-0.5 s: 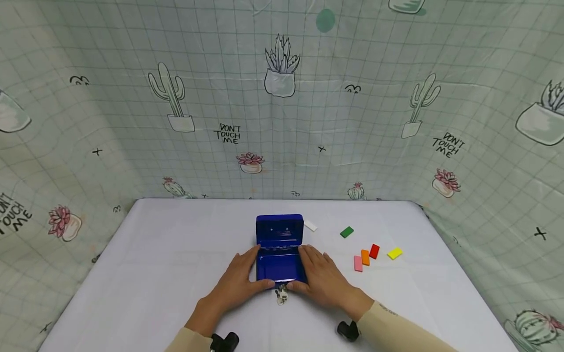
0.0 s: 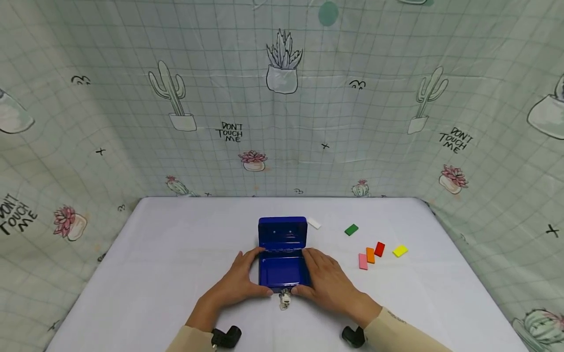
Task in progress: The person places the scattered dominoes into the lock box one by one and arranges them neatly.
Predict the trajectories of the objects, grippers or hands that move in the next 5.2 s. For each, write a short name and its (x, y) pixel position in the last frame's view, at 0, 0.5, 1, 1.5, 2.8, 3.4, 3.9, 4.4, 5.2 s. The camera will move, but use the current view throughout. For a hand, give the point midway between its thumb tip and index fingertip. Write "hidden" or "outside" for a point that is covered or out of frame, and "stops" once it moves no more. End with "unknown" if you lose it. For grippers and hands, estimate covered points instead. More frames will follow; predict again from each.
pink domino: (363, 261) (363, 261) (363, 261) hidden (354, 255) (320, 250) (282, 256) (265, 262) (262, 266)
right hand: (298, 267) (296, 268) (299, 268) (341, 259) (356, 254) (323, 248) (286, 254) (270, 259) (266, 262)

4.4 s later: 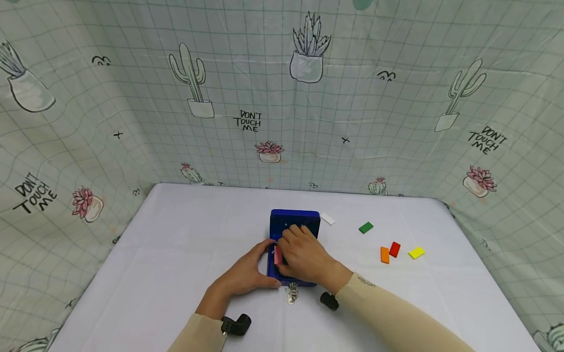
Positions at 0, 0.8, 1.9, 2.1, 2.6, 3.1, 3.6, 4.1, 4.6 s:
right hand: (282, 253) (278, 255) (281, 257) (285, 256) (309, 246) (350, 241) (382, 247) (388, 252) (387, 254)

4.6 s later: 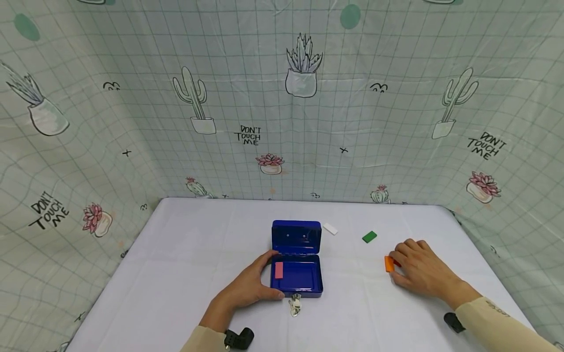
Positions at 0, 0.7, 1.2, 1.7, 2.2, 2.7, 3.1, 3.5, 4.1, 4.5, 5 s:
orange domino: (389, 263) (382, 257) (360, 251) (343, 251) (313, 257) (291, 268) (288, 269) (286, 271) stops
right hand: (391, 262) (385, 254) (366, 248) (348, 249) (318, 255) (296, 266) (293, 268) (291, 268) stops

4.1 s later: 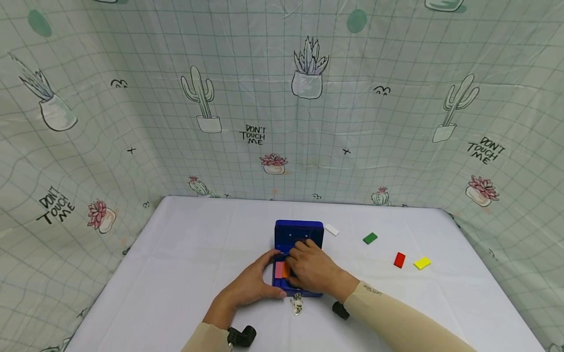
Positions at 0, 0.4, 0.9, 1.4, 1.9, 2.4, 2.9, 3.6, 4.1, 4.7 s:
right hand: (291, 269) (291, 270) (290, 268) (303, 262) (331, 248) (362, 235) (373, 234) (374, 238) (372, 235) (369, 235)

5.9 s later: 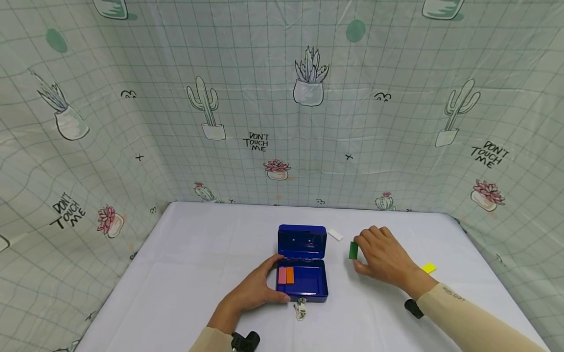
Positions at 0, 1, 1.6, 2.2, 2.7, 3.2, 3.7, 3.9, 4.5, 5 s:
green domino: (353, 250) (319, 262) (303, 271) (300, 275) stops
right hand: (358, 250) (321, 260) (306, 269) (304, 275) (300, 275) (299, 275) (303, 273) (304, 270) (320, 265) (349, 258)

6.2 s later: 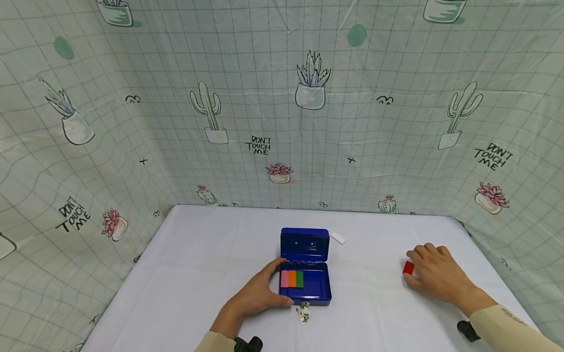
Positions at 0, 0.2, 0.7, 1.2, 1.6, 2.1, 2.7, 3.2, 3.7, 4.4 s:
red domino: (408, 268) (408, 268) (408, 268) (406, 266) (403, 265) (388, 261) (368, 257) (351, 256) (332, 258) (325, 264)
right hand: (407, 263) (410, 267) (412, 270) (409, 267) (406, 265) (392, 261) (373, 256) (355, 256) (337, 257) (329, 263)

